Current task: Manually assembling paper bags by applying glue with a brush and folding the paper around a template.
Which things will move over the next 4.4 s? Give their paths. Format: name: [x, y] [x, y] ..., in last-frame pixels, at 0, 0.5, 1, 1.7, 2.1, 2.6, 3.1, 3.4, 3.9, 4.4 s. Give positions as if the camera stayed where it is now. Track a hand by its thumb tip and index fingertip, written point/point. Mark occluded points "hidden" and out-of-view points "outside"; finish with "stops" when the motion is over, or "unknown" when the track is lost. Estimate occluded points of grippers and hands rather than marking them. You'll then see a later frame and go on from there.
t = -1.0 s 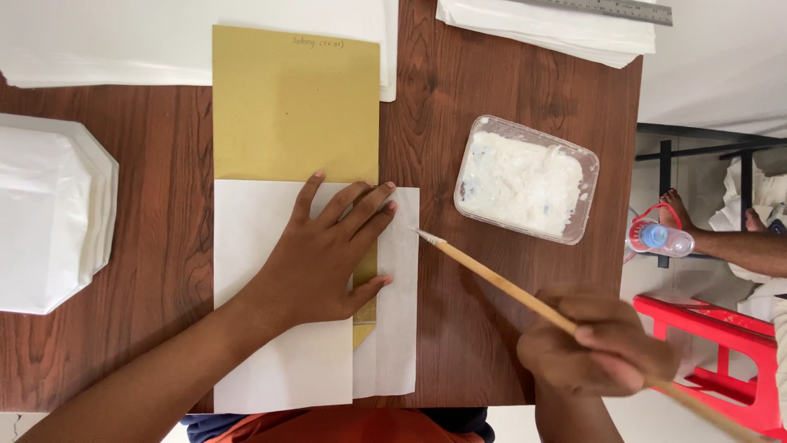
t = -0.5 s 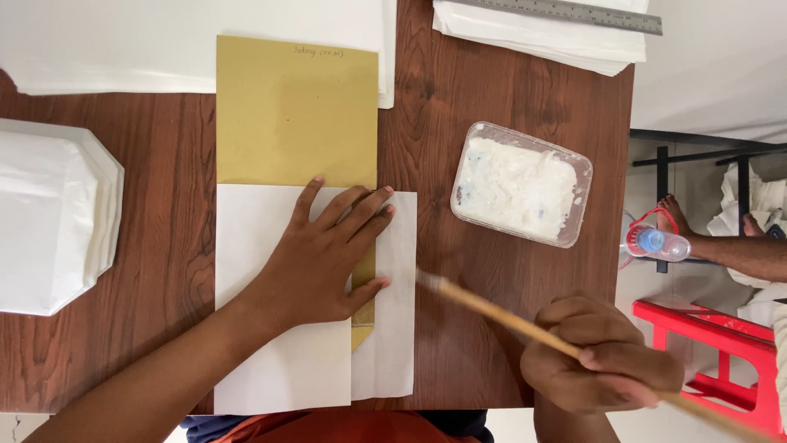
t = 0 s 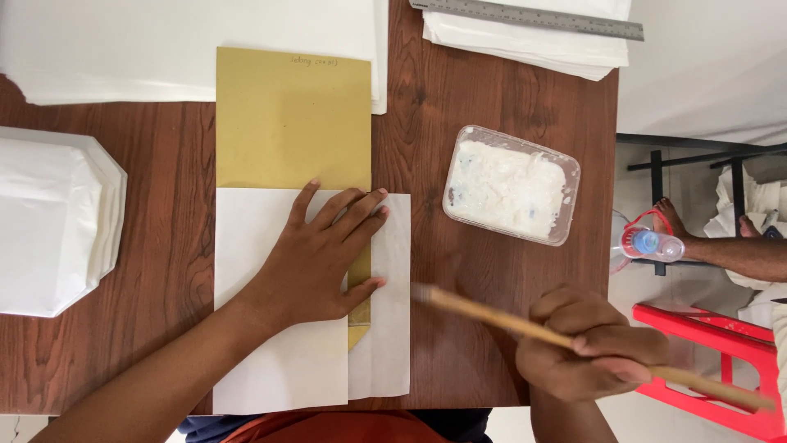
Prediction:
wooden glue brush: [588, 348] [532, 325] [702, 281] [695, 305] [683, 289] [671, 266] [640, 256] [652, 255] [650, 257] [620, 235]
clear plastic tub of white glue: [512, 186] [512, 186] [512, 186] [512, 186] [512, 186] [512, 186] [512, 186] [512, 186] [507, 204] [505, 204]
right hand: [636, 376]/[593, 347] [567, 341]/[535, 321] [752, 297]/[710, 283] [748, 319]/[684, 304] [744, 309]/[690, 289] [728, 285]/[672, 265] [697, 271]/[646, 259] [716, 278]/[666, 254] [721, 274]/[664, 261] [692, 239]/[646, 237]

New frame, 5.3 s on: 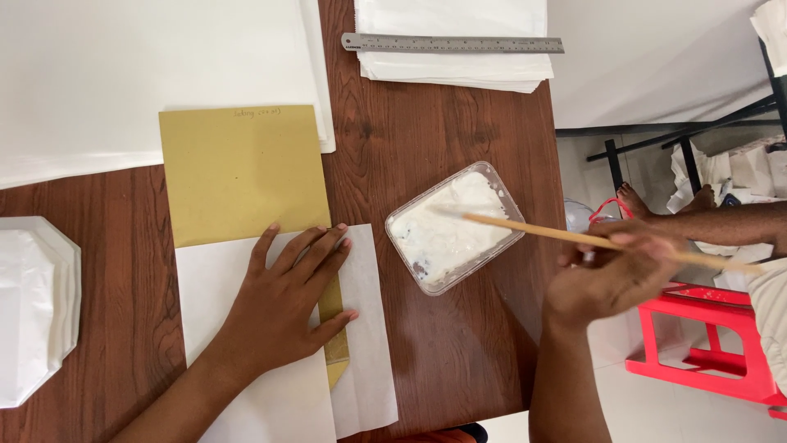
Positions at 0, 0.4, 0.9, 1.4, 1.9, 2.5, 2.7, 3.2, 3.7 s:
wooden glue brush: [596, 241] [605, 259] [621, 242] [599, 240] [497, 389] [478, 400] [468, 402] [516, 327] [511, 365]
right hand: [659, 250]/[620, 243] [658, 273]/[617, 257] [692, 255]/[645, 244] [673, 241]/[626, 243] [490, 392]/[520, 414] [536, 438]/[536, 426] [505, 421]/[508, 419] [559, 312]/[530, 322] [540, 372]/[511, 361]

